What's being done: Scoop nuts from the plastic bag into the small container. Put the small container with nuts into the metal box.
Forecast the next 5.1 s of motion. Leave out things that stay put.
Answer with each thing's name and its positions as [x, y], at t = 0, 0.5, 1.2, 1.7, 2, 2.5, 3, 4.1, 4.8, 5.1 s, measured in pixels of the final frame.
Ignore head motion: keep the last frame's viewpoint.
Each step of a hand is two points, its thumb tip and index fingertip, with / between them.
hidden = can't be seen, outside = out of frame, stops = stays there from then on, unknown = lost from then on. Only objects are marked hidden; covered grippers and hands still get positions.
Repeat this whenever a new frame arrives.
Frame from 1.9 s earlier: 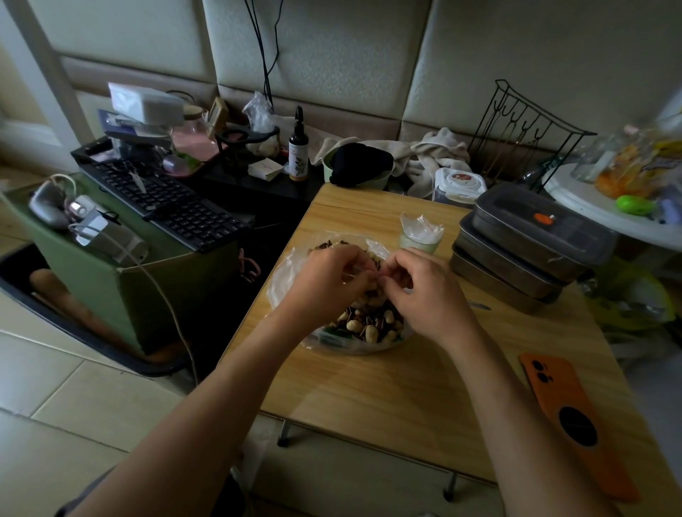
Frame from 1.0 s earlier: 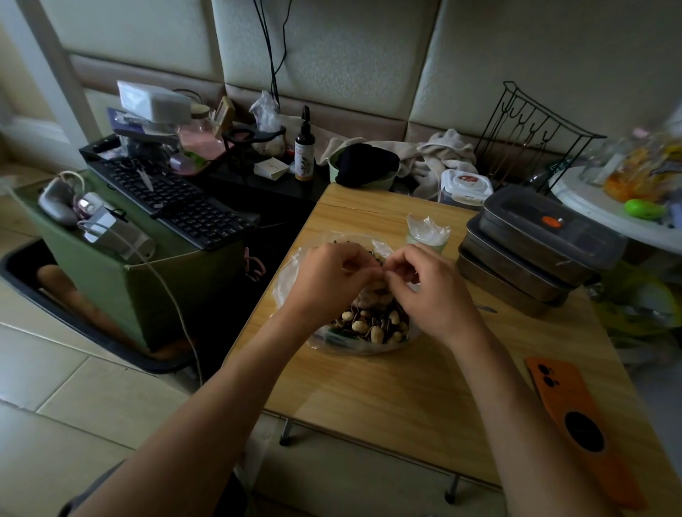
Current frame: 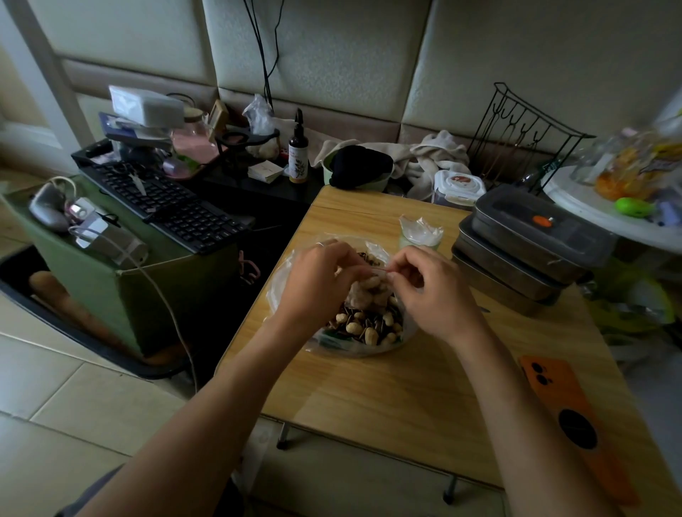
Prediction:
small clear zip bag of peanuts: [369, 291] [381, 280] [400, 297] [397, 300] [394, 300] [390, 322] [395, 321] [405, 307] [476, 381] [474, 373]
rectangular metal box: [525, 253] [525, 253] [525, 253] [529, 246] [517, 292] [474, 390] [473, 395] [509, 392] stops
translucent lid with orange valve: [542, 225] [542, 225] [542, 225] [538, 226] [519, 268] [473, 365] [463, 362] [540, 281] [519, 242] [515, 245]
left hand: [364, 267]/[364, 269] [395, 266]/[378, 252] [411, 280]/[409, 290] [406, 277]/[405, 285] [402, 283]/[402, 290] [418, 334]/[407, 326] [415, 337]/[405, 330] [428, 308]/[417, 306] [484, 375]/[470, 337] [469, 337]/[465, 322]
right hand: [390, 273]/[390, 274] [400, 257]/[399, 265] [619, 253]/[601, 272] [582, 260]/[581, 268] [596, 312]/[586, 312] [545, 407]/[527, 396] [526, 334]/[539, 341] [641, 286]/[645, 286] [536, 267]/[530, 257] [523, 293]/[524, 256]

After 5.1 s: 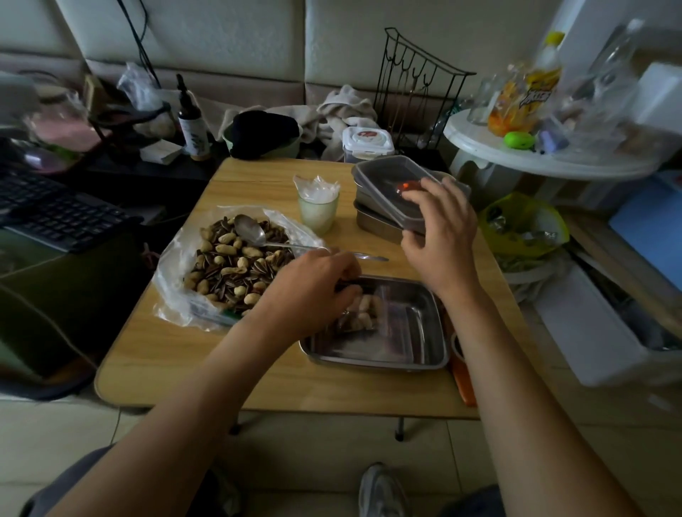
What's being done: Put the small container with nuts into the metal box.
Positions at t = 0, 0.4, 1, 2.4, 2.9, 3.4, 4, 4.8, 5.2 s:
small clear zip bag of peanuts: [370, 318] [346, 322] [337, 317] [313, 311] stops
small clear zip bag: hidden hidden hidden hidden [305, 173] [247, 215] [229, 231] [227, 236] [215, 226]
rectangular metal box: [380, 325] [367, 331] [371, 325] [354, 317] stops
left hand: [361, 284]/[359, 271] [316, 283]/[330, 268] [310, 276]/[326, 263] [242, 247]/[253, 245] [240, 208]/[241, 190] [229, 217]/[231, 228] [239, 241]/[226, 245] [232, 238]/[225, 242] [225, 232]/[220, 239]
right hand: [414, 233]/[410, 197] [341, 289]/[377, 290] [328, 333]/[323, 287] [328, 215]/[315, 209] [337, 181]/[324, 171] [295, 217]/[279, 213] [246, 225]/[231, 226] [230, 229]/[233, 233] [215, 246]/[221, 233]

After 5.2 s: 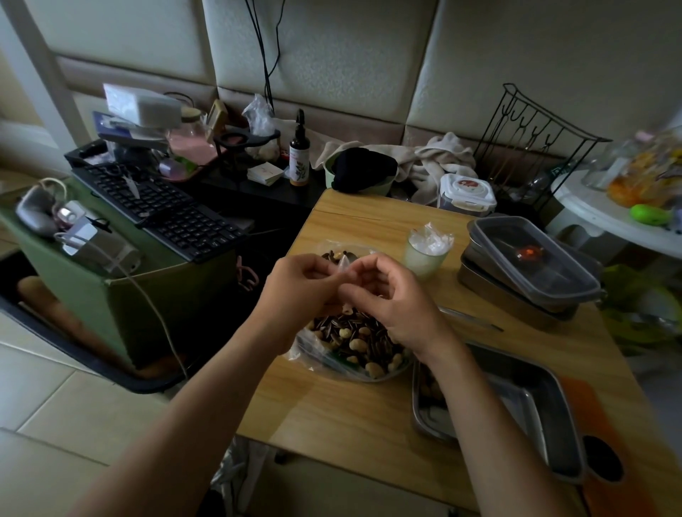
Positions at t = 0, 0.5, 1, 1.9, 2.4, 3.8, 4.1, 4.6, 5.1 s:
small clear zip bag: [343, 269] [352, 281] [359, 284] [353, 289] [352, 283] [356, 289] [351, 292] [358, 325] [362, 344]
long metal spoon: [452, 313] [452, 313] [452, 313] [452, 313] [452, 313] [407, 297] [422, 306] [431, 308] [439, 301]
left hand: [352, 276]/[343, 281] [346, 281]/[356, 282] [380, 303]/[368, 243] [371, 311]/[352, 279] [369, 296]/[349, 291] [378, 303]/[356, 294] [372, 301]/[353, 295] [375, 330]/[358, 328] [369, 350]/[362, 345]
right hand: [341, 290]/[347, 276] [347, 286]/[351, 280] [374, 271]/[375, 269] [350, 281]/[348, 283] [360, 269]/[345, 291] [421, 284]/[416, 299] [458, 307]/[463, 307] [453, 313]/[456, 303] [438, 280]/[445, 273]

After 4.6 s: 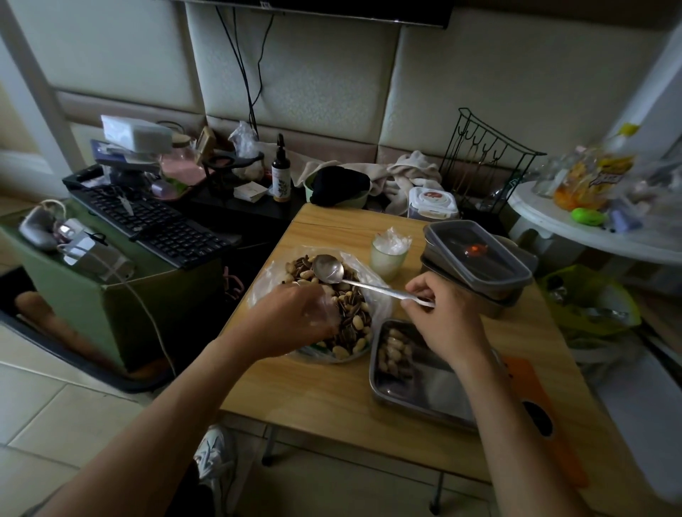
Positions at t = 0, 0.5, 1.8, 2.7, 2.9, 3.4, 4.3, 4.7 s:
small clear zip bag: [324, 312] [327, 328] [314, 346] [316, 344] [309, 308] [310, 298] [316, 277] [319, 276]
long metal spoon: [375, 288] [372, 276] [391, 288] [383, 285] [387, 281] [396, 262] [351, 231] [357, 232]
left hand: [338, 316]/[324, 315] [334, 333]/[327, 329] [315, 351]/[319, 335] [317, 355]/[316, 342] [325, 327]/[308, 307] [319, 308]/[301, 294] [335, 281]/[309, 264] [337, 283]/[311, 267]
right hand: [405, 300]/[407, 291] [388, 270]/[393, 264] [430, 251]/[419, 268] [405, 252]/[397, 265] [411, 253]/[399, 262] [441, 235]/[417, 245] [371, 216]/[365, 218] [381, 215]/[373, 218]

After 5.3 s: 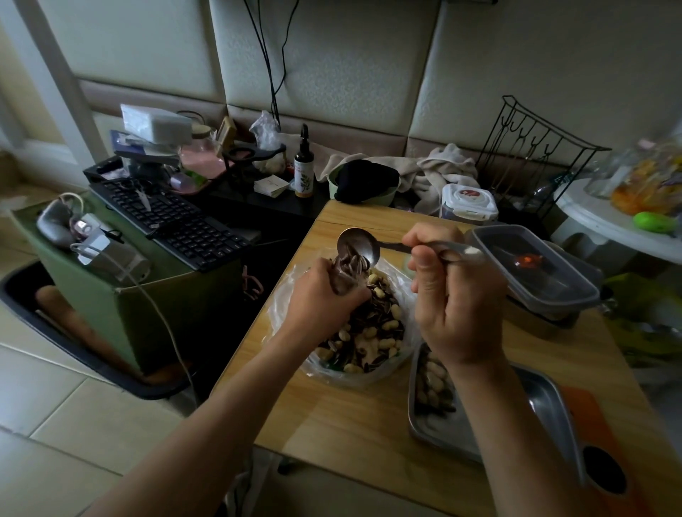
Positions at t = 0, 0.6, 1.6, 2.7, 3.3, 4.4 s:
small clear zip bag: [348, 277] [350, 286] [319, 278] [322, 283] [335, 285] [346, 286]
long metal spoon: [405, 247] [395, 247] [418, 295] [429, 281] [444, 264] [431, 242]
left hand: [369, 287]/[340, 273] [372, 290]/[331, 245] [334, 277]/[296, 254] [338, 286]/[302, 257] [347, 294]/[321, 259] [368, 296]/[341, 272]
right hand: [436, 239]/[411, 241] [414, 228]/[403, 230] [467, 256]/[449, 269] [460, 249]/[440, 265] [508, 235]/[479, 244] [466, 220]/[440, 228]

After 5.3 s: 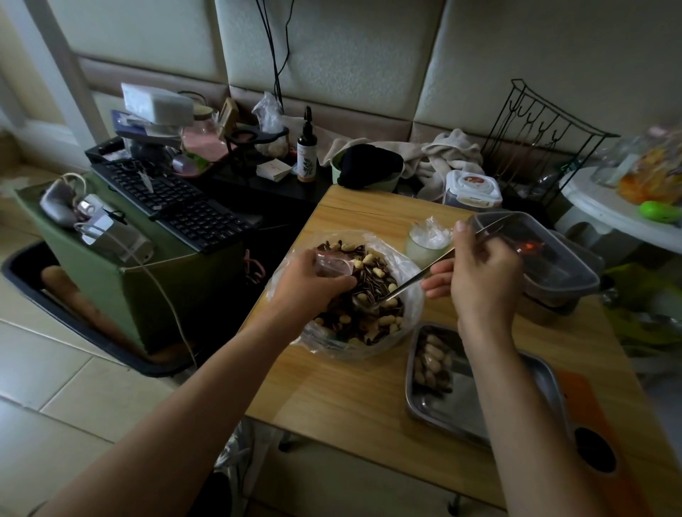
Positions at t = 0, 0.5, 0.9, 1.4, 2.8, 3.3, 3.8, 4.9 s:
small clear zip bag: [334, 267] [338, 272] [338, 271] [347, 273] [349, 262] [351, 265] [356, 271] [360, 280]
long metal spoon: [428, 270] [426, 269] [430, 266] [455, 256] [448, 217] [433, 277] [425, 283] [469, 278]
left hand: [355, 279]/[334, 258] [353, 280]/[333, 266] [356, 282]/[332, 264] [357, 279]/[346, 277] [366, 266]/[350, 249] [367, 272]/[347, 255] [375, 280]/[354, 259] [382, 299]/[366, 271]
right hand: [465, 223]/[451, 243] [455, 225]/[445, 241] [455, 230]/[442, 245] [500, 224]/[474, 236] [490, 197]/[466, 200] [445, 268]/[426, 280] [422, 276]/[411, 297] [373, 286]/[381, 288]

